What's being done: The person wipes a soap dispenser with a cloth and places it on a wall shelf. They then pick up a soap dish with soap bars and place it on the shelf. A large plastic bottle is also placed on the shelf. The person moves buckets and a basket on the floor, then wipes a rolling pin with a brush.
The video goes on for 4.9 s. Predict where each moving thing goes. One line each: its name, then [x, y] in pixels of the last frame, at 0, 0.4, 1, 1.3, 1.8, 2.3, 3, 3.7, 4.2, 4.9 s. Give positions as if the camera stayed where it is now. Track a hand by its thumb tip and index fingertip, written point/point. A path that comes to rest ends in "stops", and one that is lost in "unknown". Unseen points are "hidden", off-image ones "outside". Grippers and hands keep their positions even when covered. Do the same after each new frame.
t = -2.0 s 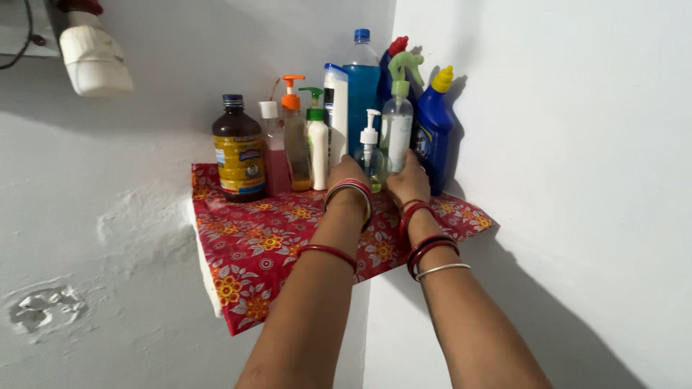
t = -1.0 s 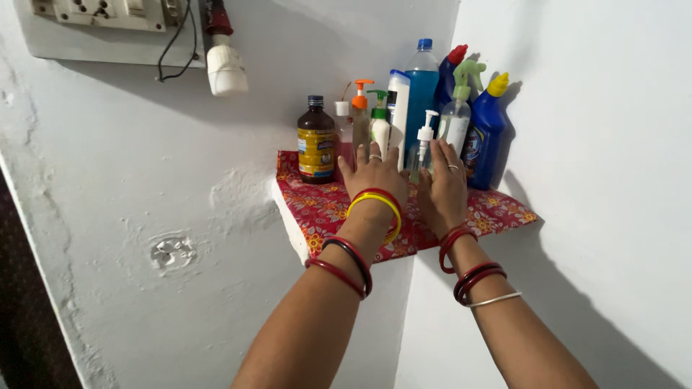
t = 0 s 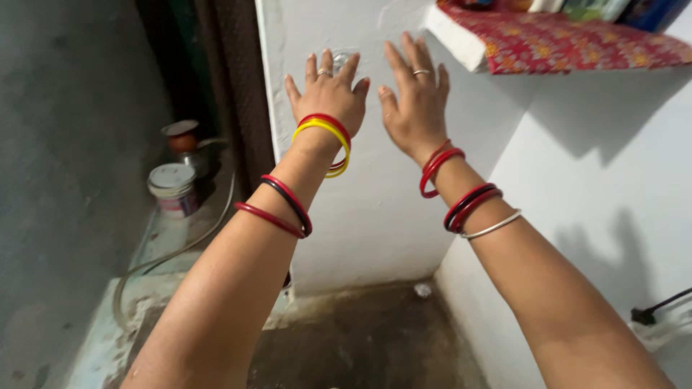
grey plastic soap caddy with soap bars: hidden hidden hidden hidden [232, 382] [232, 382] [232, 382] [232, 382] [232, 382] [246, 376]
left hand: [365, 80]/[355, 52] [322, 143]/[311, 118] [293, 183]/[279, 152] [267, 230]/[249, 200] [204, 340]/[184, 306] [186, 388]/[172, 356] outside/[166, 377] outside outside outside
right hand: [383, 89]/[388, 43] [335, 151]/[330, 109] [304, 196]/[295, 151] [282, 244]/[271, 200] [233, 337]/[215, 289] [227, 363]/[213, 317] outside/[193, 366] outside/[239, 379] outside/[249, 379] [251, 385]/[255, 368]

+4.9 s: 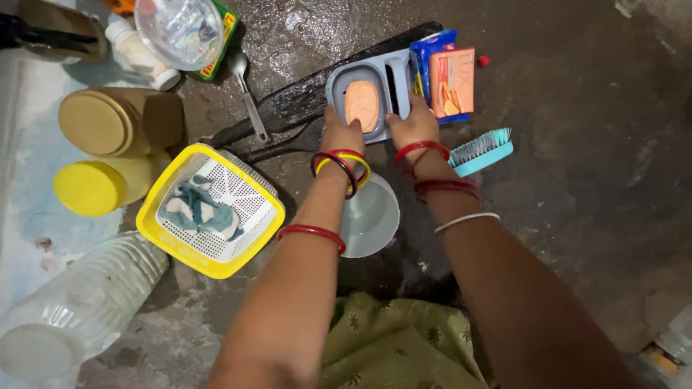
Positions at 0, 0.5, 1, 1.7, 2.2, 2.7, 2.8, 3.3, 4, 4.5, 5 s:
grey plastic soap caddy with soap bars: [390, 93] [393, 100] [394, 92] [395, 98] [411, 104] [546, 69] [677, 33] hidden hidden hidden hidden
orange Lux soap box: [452, 82] [452, 82] [452, 82] [442, 88] [470, 106] hidden hidden hidden hidden hidden hidden
left hand: [352, 121]/[325, 105] [352, 129]/[330, 106] [351, 112]/[332, 96] [337, 79]/[338, 104] [377, 89]/[341, 94] [470, 90]/[389, 17] [552, 70]/outside unknown
right hand: [387, 115]/[408, 92] [404, 121]/[412, 98] [442, 127]/[430, 124] [475, 57]/[447, 59] [505, 82]/[465, 78] outside/[659, 71] outside unknown

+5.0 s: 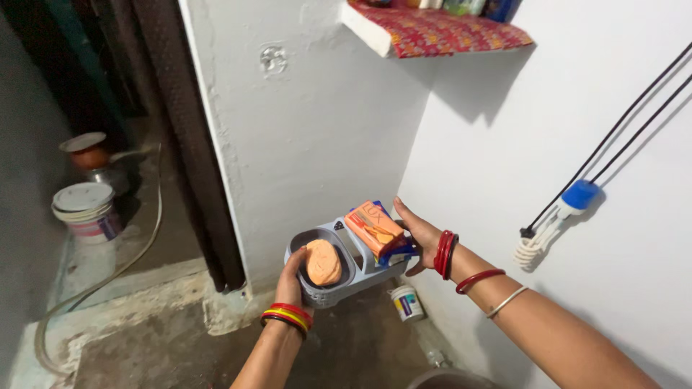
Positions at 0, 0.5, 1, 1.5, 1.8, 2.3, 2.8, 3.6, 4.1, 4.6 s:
grey plastic soap caddy with soap bars: [349, 259] [364, 202] [357, 144] [366, 109] [366, 100] [348, 113] [345, 107] [408, 9] [405, 2] [383, 7]
orange Lux soap box: [374, 228] [385, 171] [384, 103] [397, 62] [433, 27] [461, 5] outside outside outside outside
left hand: [302, 248]/[318, 247] [317, 196]/[329, 197] [313, 140]/[328, 143] [322, 103]/[336, 107] [317, 101]/[331, 104] [287, 118]/[292, 118] [280, 119]/[286, 121] [341, 3]/[351, 5] outside outside
right hand: [397, 197]/[391, 226] [430, 162]/[410, 169] [385, 130]/[403, 94] [404, 75]/[411, 57] [443, 40]/[447, 25] [462, 13]/[473, 7] [414, 6]/outside outside outside outside

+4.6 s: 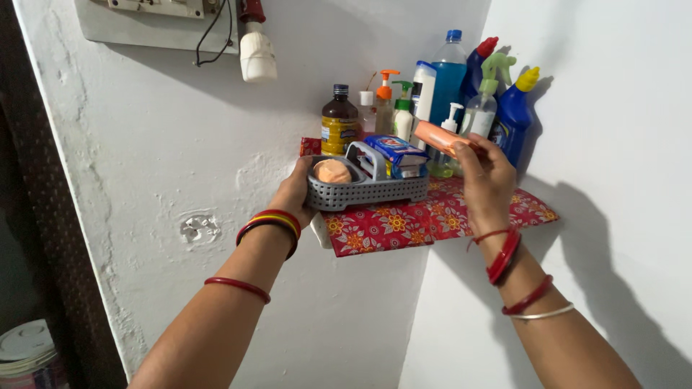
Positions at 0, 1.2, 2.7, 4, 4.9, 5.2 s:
grey plastic soap caddy with soap bars: [365, 182] [376, 179] [387, 171] [387, 171] [387, 171] hidden
orange Lux soap box: [441, 138] [406, 136] [405, 134] [405, 134] hidden hidden
left hand: [308, 156]/[327, 162] [313, 146]/[300, 160] [282, 221]/[286, 210] [236, 368]/[251, 346] outside outside
right hand: [462, 145]/[467, 136] [401, 147]/[422, 125] [322, 235]/[332, 202] [262, 386]/[276, 334] outside outside

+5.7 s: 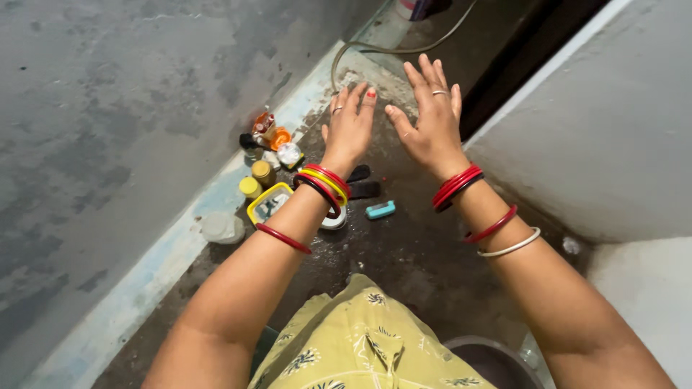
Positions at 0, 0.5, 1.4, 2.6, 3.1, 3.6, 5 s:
large ribbed clear plastic jar: [222, 228] [222, 228] [222, 228] [222, 228] [239, 201] [239, 204] [306, 50]
left hand: [372, 95]/[363, 84] [313, 104]/[307, 95] [248, 96]/[246, 92] [251, 225]/[241, 216] [257, 219]/[256, 208] [250, 225]/[254, 210] [322, 83]/[391, 24]
right hand: [388, 111]/[408, 65] [339, 123]/[351, 80] [262, 103]/[262, 66] [252, 213]/[247, 195] [256, 210]/[255, 195] [263, 215]/[263, 198] [335, 128]/[399, 73]

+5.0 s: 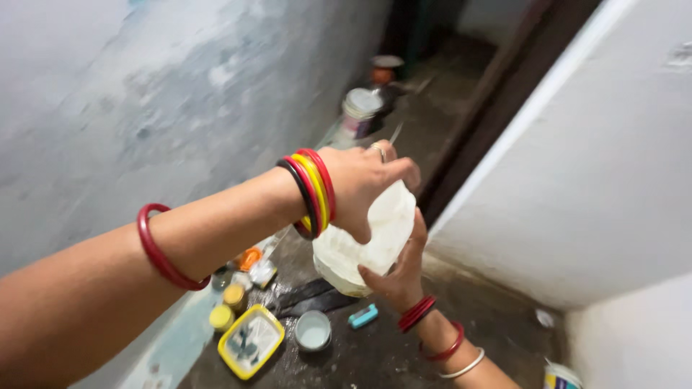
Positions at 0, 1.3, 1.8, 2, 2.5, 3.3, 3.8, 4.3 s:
large ribbed clear plastic jar: [365, 240] outside outside outside outside outside outside outside
left hand: [357, 240]/[414, 179] [691, 285]/outside outside outside outside outside outside outside
right hand: [361, 266]/[415, 207] outside outside outside outside outside outside outside

